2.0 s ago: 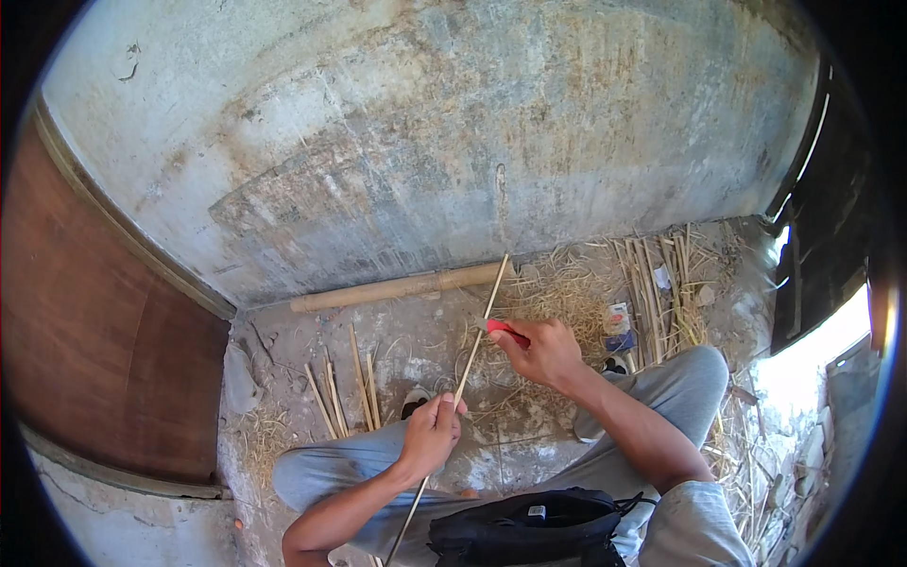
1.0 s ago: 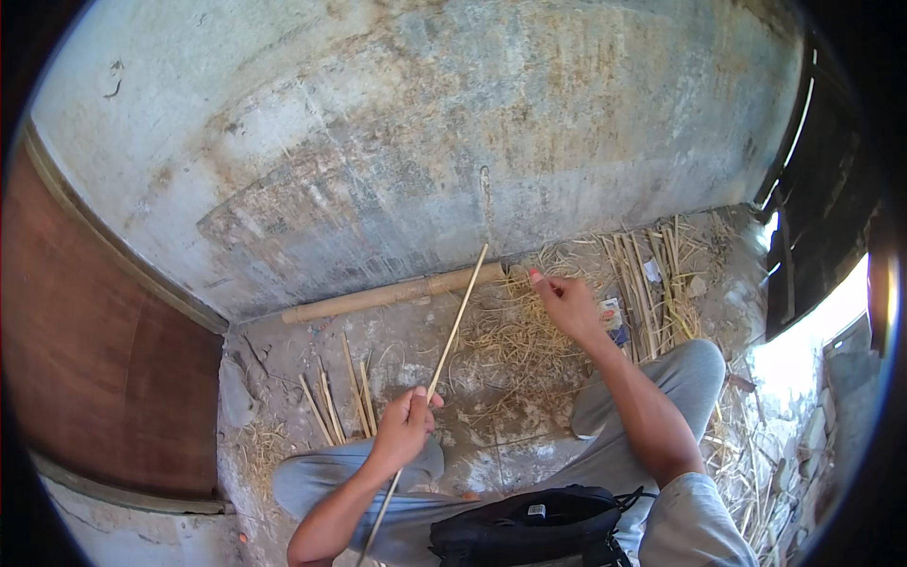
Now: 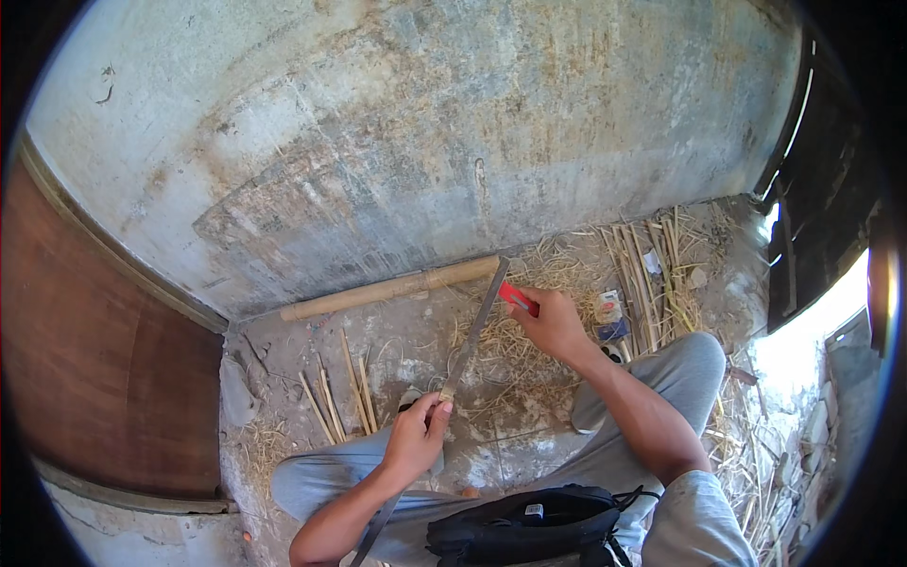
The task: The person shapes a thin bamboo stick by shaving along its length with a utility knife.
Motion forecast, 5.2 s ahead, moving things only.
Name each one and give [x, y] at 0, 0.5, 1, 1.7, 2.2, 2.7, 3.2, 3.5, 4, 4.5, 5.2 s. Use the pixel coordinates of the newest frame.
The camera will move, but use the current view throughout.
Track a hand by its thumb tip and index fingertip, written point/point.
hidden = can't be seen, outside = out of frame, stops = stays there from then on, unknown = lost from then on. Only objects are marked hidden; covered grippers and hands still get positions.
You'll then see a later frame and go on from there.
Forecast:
red utility knife: [517, 298] [541, 279] [521, 292] [506, 304] [539, 282] [537, 279] [522, 289] [521, 291] [516, 297] [505, 309] [509, 303]
left hand: [448, 406]/[444, 403] [445, 405]/[439, 399] [442, 399]/[445, 404] [442, 414]/[446, 424] [427, 398]/[440, 414] [431, 391]/[451, 404] [425, 386]/[450, 410] [420, 382]/[451, 412] [426, 383]/[451, 414] [451, 412]/[439, 417] [434, 410]/[424, 417]
right hand: [515, 306]/[520, 297] [542, 292]/[551, 281] [519, 298]/[519, 288] [509, 302]/[518, 297] [532, 284]/[543, 281] [526, 282]/[535, 276] [516, 294]/[520, 284] [513, 297]/[517, 286] [508, 303]/[510, 290] [499, 314]/[507, 306] [504, 304]/[505, 296]

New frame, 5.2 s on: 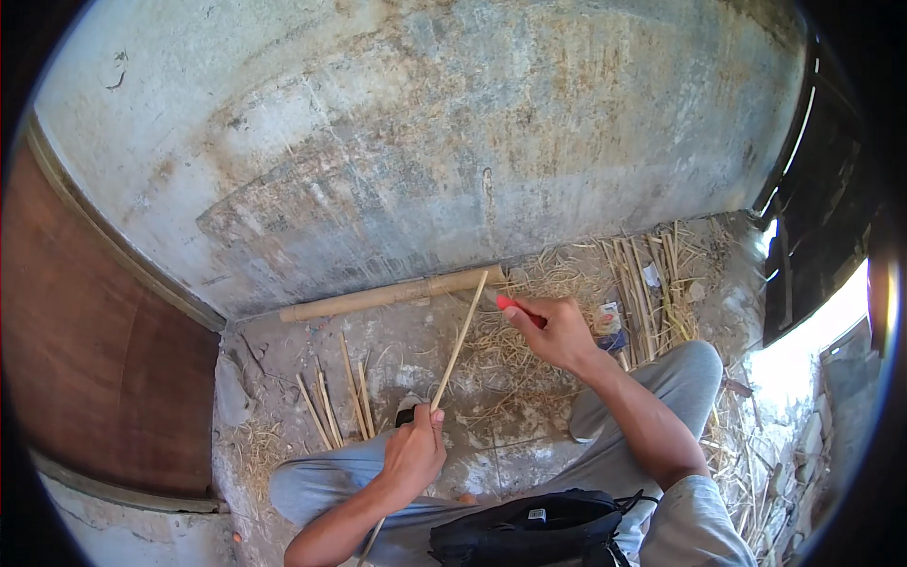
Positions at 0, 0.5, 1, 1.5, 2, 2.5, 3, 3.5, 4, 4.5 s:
red utility knife: [519, 309] [509, 317] [547, 277] [508, 316] [508, 311] [516, 307] [502, 340] [512, 336] [511, 313] [489, 339]
left hand: [440, 414]/[429, 421] [444, 422]/[434, 427] [437, 413]/[430, 419] [449, 410]/[455, 421] [466, 404]/[456, 386] [454, 397]/[445, 382] [447, 393]/[446, 384] [439, 386]/[453, 388] [452, 401]/[456, 383] [452, 413]/[453, 397]
right hand: [514, 310]/[514, 302] [504, 320]/[512, 311] [545, 279]/[548, 280] [490, 326]/[509, 338] [495, 323]/[503, 337] [502, 318]/[509, 334] [511, 346]/[513, 342] [515, 345]/[526, 340] [510, 319]/[513, 304] [492, 345]/[490, 336]

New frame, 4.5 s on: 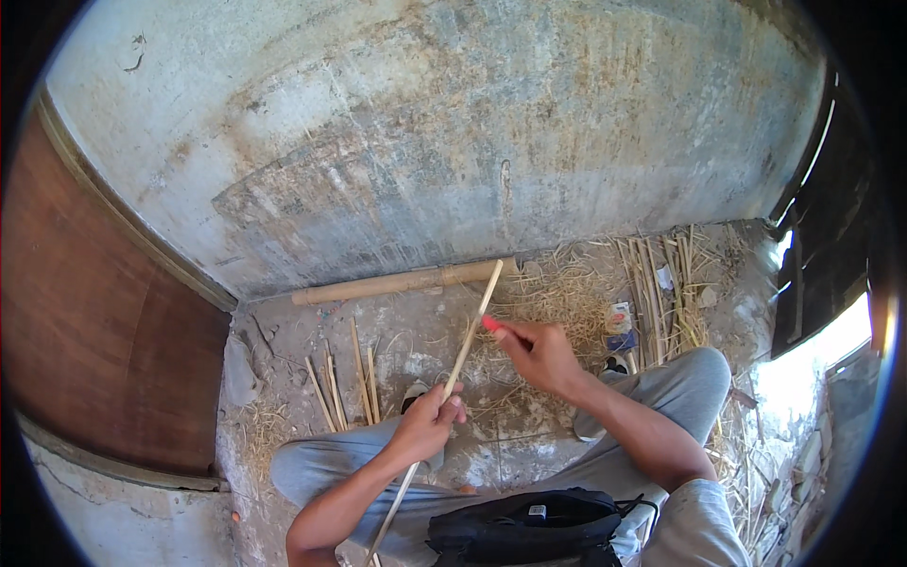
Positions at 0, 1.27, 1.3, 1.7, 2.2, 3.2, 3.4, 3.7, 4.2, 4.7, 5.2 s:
thin bamboo stick: [444, 398] [452, 400] [451, 398] [446, 399] [449, 398] [450, 401] [451, 402] [451, 405] [467, 402] [251, 267] [276, 145]
red utility knife: [500, 330] [508, 328] [501, 336] [487, 360] [497, 345] [516, 317] [505, 332] [505, 333] [505, 347] [532, 310] [522, 335]
left hand: [459, 402]/[461, 386] [460, 402]/[451, 406] [460, 400]/[451, 405] [454, 401]/[445, 404] [456, 403]/[447, 404] [458, 403]/[453, 402] [459, 403]/[452, 404] [458, 410]/[452, 404] [463, 420]/[453, 415] [421, 339]/[409, 306] [451, 312]/[435, 287]
right hand: [503, 336]/[502, 327] [506, 331]/[515, 329] [499, 342]/[507, 337] [484, 368]/[496, 361] [496, 347]/[503, 340] [503, 328]/[502, 295] [505, 344]/[495, 313] [502, 345]/[494, 322] [498, 364]/[507, 347] [507, 322]/[511, 332] [496, 333]/[491, 346]

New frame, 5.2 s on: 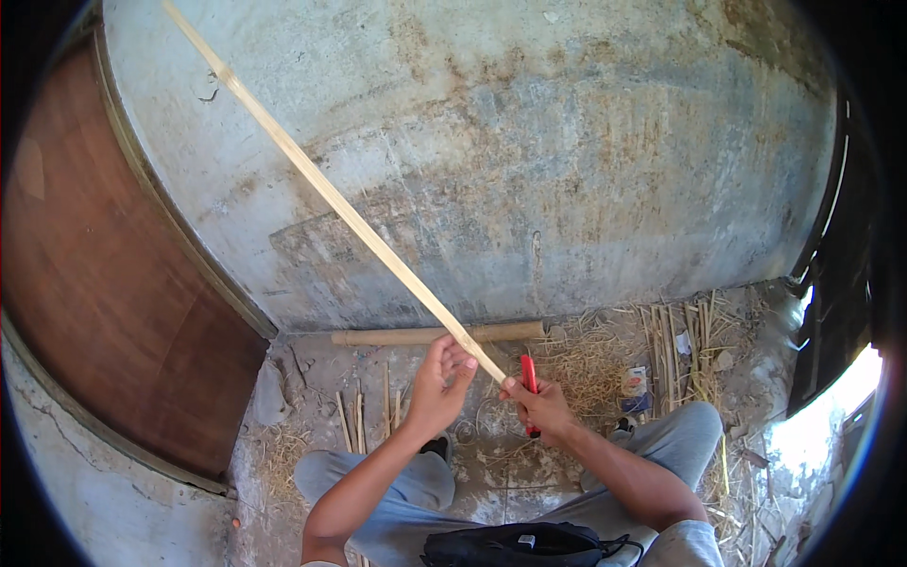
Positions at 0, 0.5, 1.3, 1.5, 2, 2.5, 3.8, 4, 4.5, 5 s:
thin bamboo stick: [340, 206] [394, 252] [497, 361] [495, 382] [468, 414] [469, 418] [458, 425] [460, 420] [467, 430] [468, 439]
red utility knife: [530, 386] [556, 359] [577, 337] [576, 336] [520, 377] [510, 382] [537, 368] [519, 382] [501, 406] [510, 391]
left hand: [470, 359]/[459, 338] [425, 385]/[431, 387] [374, 511]/[380, 511] [362, 527]/[368, 523] [297, 531]/[298, 523] [463, 436]/[450, 408] [462, 407]/[474, 417] [466, 406]/[480, 420] [479, 418]/[485, 430] [476, 430]/[481, 445]
right hand: [507, 382]/[503, 393] [531, 357]/[525, 364] [569, 309]/[547, 312] [564, 314]/[546, 320] [486, 383]/[490, 389] [478, 395]/[485, 400] [530, 376]/[533, 371] [517, 387]/[519, 376] [499, 414]/[506, 404] [508, 396]/[515, 387]

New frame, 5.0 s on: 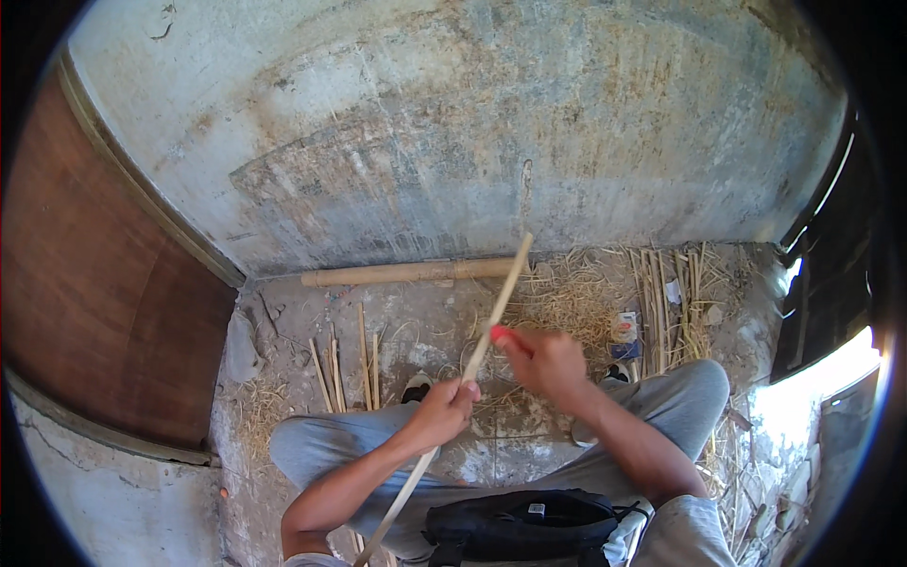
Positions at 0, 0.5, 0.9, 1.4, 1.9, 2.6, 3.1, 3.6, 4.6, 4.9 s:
red utility knife: [509, 339] [569, 287] [594, 271] [573, 281] [586, 270] [502, 361] [499, 364] [511, 342] [527, 319] [528, 312]
left hand: [470, 384]/[476, 401] [478, 407]/[477, 422] [478, 395]/[482, 414] [475, 402]/[478, 421] [465, 384]/[473, 404] [465, 373]/[473, 390] [461, 372]/[470, 389] [466, 378]/[472, 396] stops
right hand: [506, 345]/[513, 334] [560, 290]/[567, 291] [586, 274]/[592, 276] [569, 282]/[575, 283] [587, 270]/[593, 277] [497, 368]/[509, 364] [493, 372]/[505, 369] [503, 349]/[519, 349] [520, 323]/[532, 323] [526, 314]/[537, 312]

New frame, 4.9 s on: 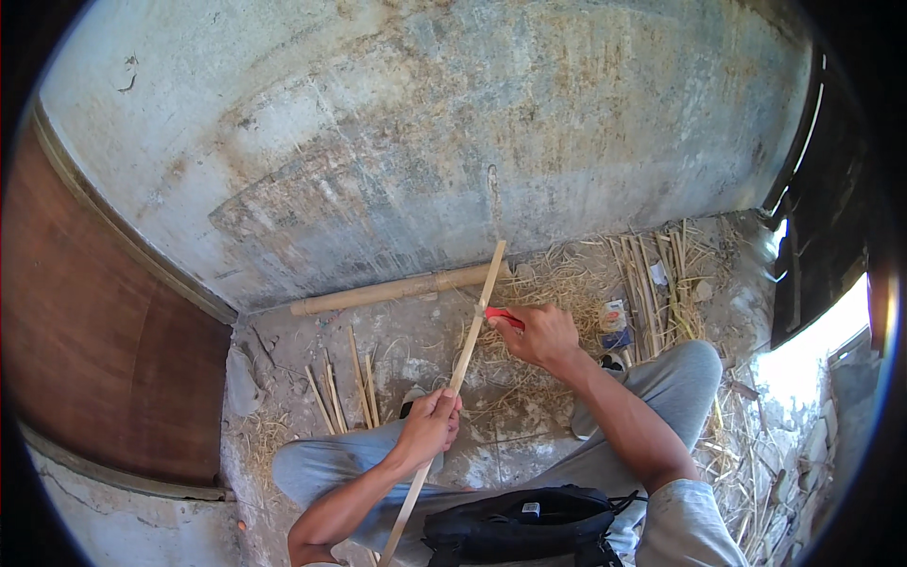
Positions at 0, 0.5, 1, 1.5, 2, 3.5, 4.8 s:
red utility knife: [503, 316] [540, 287] [536, 282] [526, 340] [516, 326] [485, 358] [522, 307]
left hand: [453, 392]/[459, 410] [460, 408]/[463, 428] [449, 396]/[459, 413] [449, 388]/[464, 407] [444, 386]/[456, 401] [446, 380]/[466, 397] [456, 397]/[464, 421]
right hand: [500, 318]/[512, 314] [536, 286]/[551, 291] [522, 285]/[536, 292] [513, 323]/[507, 335] [532, 337]/[528, 326] [482, 364]/[489, 358] [513, 315]/[521, 311]

